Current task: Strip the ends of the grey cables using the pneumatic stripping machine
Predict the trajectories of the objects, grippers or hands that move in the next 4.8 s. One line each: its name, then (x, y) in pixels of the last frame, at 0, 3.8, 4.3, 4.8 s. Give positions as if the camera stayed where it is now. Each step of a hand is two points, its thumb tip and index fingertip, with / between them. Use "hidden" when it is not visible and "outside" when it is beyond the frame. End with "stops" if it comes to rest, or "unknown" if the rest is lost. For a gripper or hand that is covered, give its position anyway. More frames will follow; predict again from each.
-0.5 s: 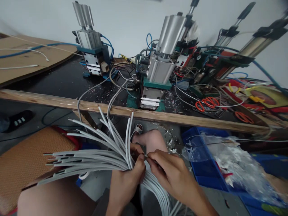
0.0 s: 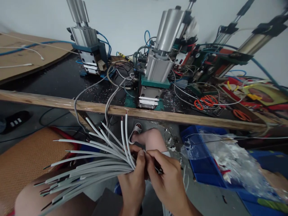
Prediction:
bundle of grey cables: (117, 166) hidden hidden (122, 152)
single grey cable: (165, 210) (153, 122) (158, 128) (173, 145)
right hand: (149, 156)/(144, 162) (150, 103)/(146, 101) (150, 105)/(146, 102) (153, 125)/(149, 119)

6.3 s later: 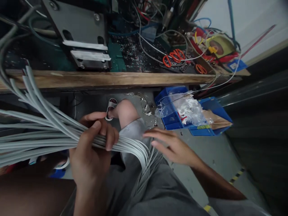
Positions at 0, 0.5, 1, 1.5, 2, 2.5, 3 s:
bundle of grey cables: (70, 134) (91, 129) (94, 140) (75, 136) (72, 159) (66, 163) (69, 157)
single grey cable: hidden (143, 139) (143, 138) (185, 134) (125, 131) (127, 141) (115, 131)
left hand: (100, 120)/(105, 115) (131, 130)/(131, 115) (137, 137)/(138, 129) (117, 126)/(121, 128) (112, 129)/(115, 133) (111, 136)/(112, 142) (103, 129)/(106, 136)
right hand: (153, 139)/(143, 134) (142, 148)/(146, 144) (146, 145)/(150, 143) (234, 78)/(216, 91) (121, 132)/(128, 150) (122, 141)/(120, 150) (113, 134)/(108, 141)

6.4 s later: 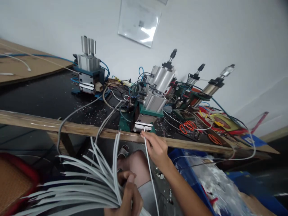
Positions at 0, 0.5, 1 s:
single grey cable: (151, 174) outside outside
right hand: (146, 137)/(141, 133) outside outside/(159, 208)

